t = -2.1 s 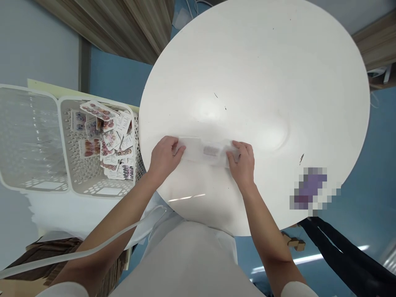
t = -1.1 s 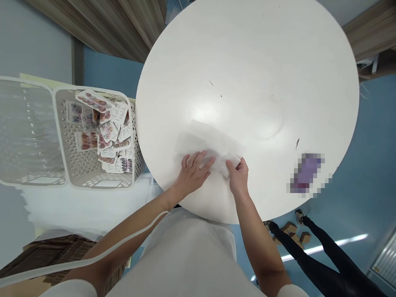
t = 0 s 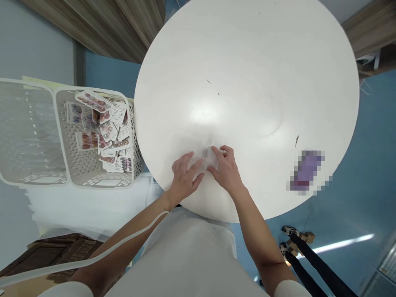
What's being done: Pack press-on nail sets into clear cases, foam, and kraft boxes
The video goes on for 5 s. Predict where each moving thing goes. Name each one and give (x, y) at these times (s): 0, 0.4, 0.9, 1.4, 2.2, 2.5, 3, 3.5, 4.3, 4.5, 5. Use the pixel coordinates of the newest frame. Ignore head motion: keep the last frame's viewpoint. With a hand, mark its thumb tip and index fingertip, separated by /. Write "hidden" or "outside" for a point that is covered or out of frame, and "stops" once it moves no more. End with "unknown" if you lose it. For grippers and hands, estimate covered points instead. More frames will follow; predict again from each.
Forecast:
white foam-wrapped nail case: (203, 153) (199, 154) (203, 155) (203, 153) (204, 150) (205, 154) (204, 159) (206, 161) (211, 181) (213, 179) (214, 176)
left hand: (202, 174)/(202, 160) (183, 163)/(168, 153) (204, 169)/(205, 168) (201, 167)/(201, 157) (200, 152)/(194, 140) (204, 151)/(201, 144) (194, 150)/(203, 153) (200, 174)/(203, 155) (204, 185)/(206, 178) (207, 185)/(208, 178) (206, 186)/(205, 176)
right hand: (210, 168)/(211, 148) (207, 168)/(205, 149) (210, 167)/(205, 150) (211, 158)/(214, 144) (210, 149)/(215, 136) (212, 151)/(209, 140) (216, 151)/(208, 150) (209, 175)/(209, 154) (214, 188)/(212, 187) (224, 179)/(219, 180) (221, 193)/(222, 178)

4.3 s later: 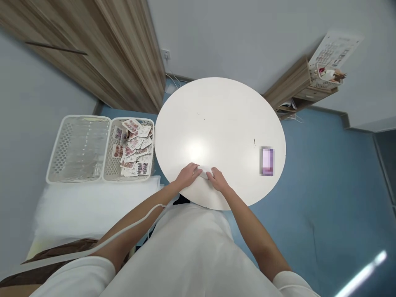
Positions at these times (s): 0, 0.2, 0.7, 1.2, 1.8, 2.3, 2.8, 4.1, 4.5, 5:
white foam-wrapped nail case: (205, 172) (206, 173) (207, 171) (207, 171) (168, 146) stops
left hand: (200, 170)/(201, 169) (202, 174)/(203, 171) (202, 176)/(200, 170) (203, 179)/(199, 170) (170, 160)/(163, 151) (170, 158)/(161, 148) (175, 167)/(164, 157) outside/(87, 296) outside outside
right hand: (208, 172)/(206, 176) (213, 168)/(211, 173) (213, 181)/(212, 170) (211, 181)/(212, 168) (171, 158)/(172, 149) (169, 154)/(171, 146) (184, 165)/(185, 155) (124, 270)/(119, 261) (100, 292)/(83, 291) (86, 289)/(85, 282)

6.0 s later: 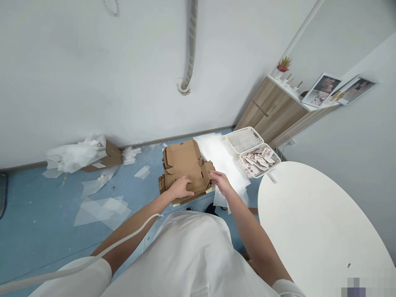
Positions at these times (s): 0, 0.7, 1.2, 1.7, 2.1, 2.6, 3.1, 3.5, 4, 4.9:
brown kraft mailer box: (186, 167) (185, 167) (195, 166) (223, 168) (273, 187) (300, 226) (298, 229) (297, 228) (295, 227) (299, 230)
left hand: (194, 195)/(193, 183) (191, 182)/(190, 186) (200, 187)/(202, 188) (226, 192)/(226, 184) (255, 191)/(246, 178) (290, 219)/(285, 212) (288, 224)/(282, 215) (280, 224)/(284, 207) (279, 225)/(281, 232) (289, 235)/(304, 225)
right hand: (210, 173)/(208, 171) (196, 196)/(194, 194) (219, 169)/(218, 167) (245, 181)/(246, 174) (305, 216)/(304, 207) (321, 263)/(324, 258) (318, 265)/(315, 260) (318, 275)/(325, 277) (322, 244)/(322, 243) (307, 247)/(321, 238)

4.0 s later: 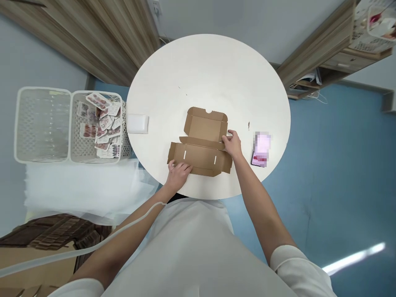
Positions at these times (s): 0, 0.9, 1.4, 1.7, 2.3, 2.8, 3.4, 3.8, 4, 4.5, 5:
brown kraft mailer box: (204, 144) (206, 144) (206, 155) (203, 156) (201, 157) (200, 158) (198, 160) (199, 160) (201, 158) (204, 158) (206, 157)
left hand: (185, 170)/(193, 169) (197, 166)/(201, 142) (186, 175)/(176, 153) (175, 169)/(176, 158) (184, 170)/(181, 160) (179, 170)/(180, 167) (185, 186)/(181, 158) (183, 185)/(185, 155) (186, 184)/(186, 155) (190, 185)/(191, 156) (193, 184)/(191, 157)
right hand: (224, 137)/(227, 132) (211, 162)/(216, 139) (209, 180)/(211, 154) (207, 181)/(210, 156) (202, 182)/(205, 156) (202, 189)/(203, 157) (202, 189)/(202, 158) (206, 182)/(222, 159) (222, 177)/(232, 167) (216, 173)/(218, 171) (218, 173)/(221, 174)

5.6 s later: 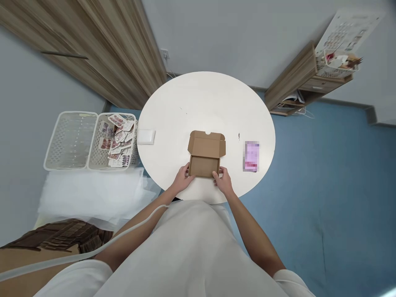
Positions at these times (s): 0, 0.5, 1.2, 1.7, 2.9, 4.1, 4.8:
white foam-wrapped nail case: (146, 137) (146, 137) (146, 137) (149, 137) (197, 154) (203, 164) (203, 164)
left hand: (193, 176)/(191, 162) (196, 173)/(190, 158) (153, 154)/(148, 148) (148, 144)/(141, 140) (189, 162)/(186, 154) (187, 146)/(188, 148) (177, 153)/(190, 157)
right hand: (214, 172)/(218, 168) (216, 171)/(222, 163) (180, 154)/(181, 153) (148, 140)/(155, 137) (201, 162)/(202, 158) (230, 153)/(230, 149) (227, 160)/(218, 157)

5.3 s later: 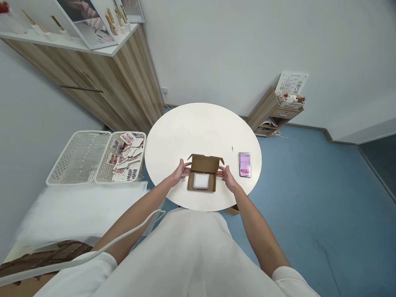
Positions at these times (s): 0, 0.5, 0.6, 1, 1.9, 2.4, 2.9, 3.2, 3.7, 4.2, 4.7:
brown kraft mailer box: (204, 174) (204, 179) (204, 179) (204, 181) (205, 177) (206, 173) (206, 174) (205, 173) (206, 174) (208, 177) (223, 178)
left hand: (182, 159)/(192, 163) (195, 177)/(192, 172) (193, 178)/(189, 173) (193, 183)/(188, 175) (197, 185)/(195, 176) (195, 174)/(193, 169) (194, 168)/(194, 167) (192, 169)/(189, 166) (195, 173)/(194, 169) (197, 177)/(196, 171) (212, 176)/(212, 169)
right hand: (228, 165)/(217, 166) (222, 175)/(217, 173) (219, 178)/(219, 174) (216, 183)/(218, 177) (222, 180)/(218, 171) (219, 165)/(221, 174) (220, 168)/(218, 170) (220, 168)/(217, 167) (219, 173)/(219, 168) (222, 178)/(222, 173) (238, 178)/(237, 174)

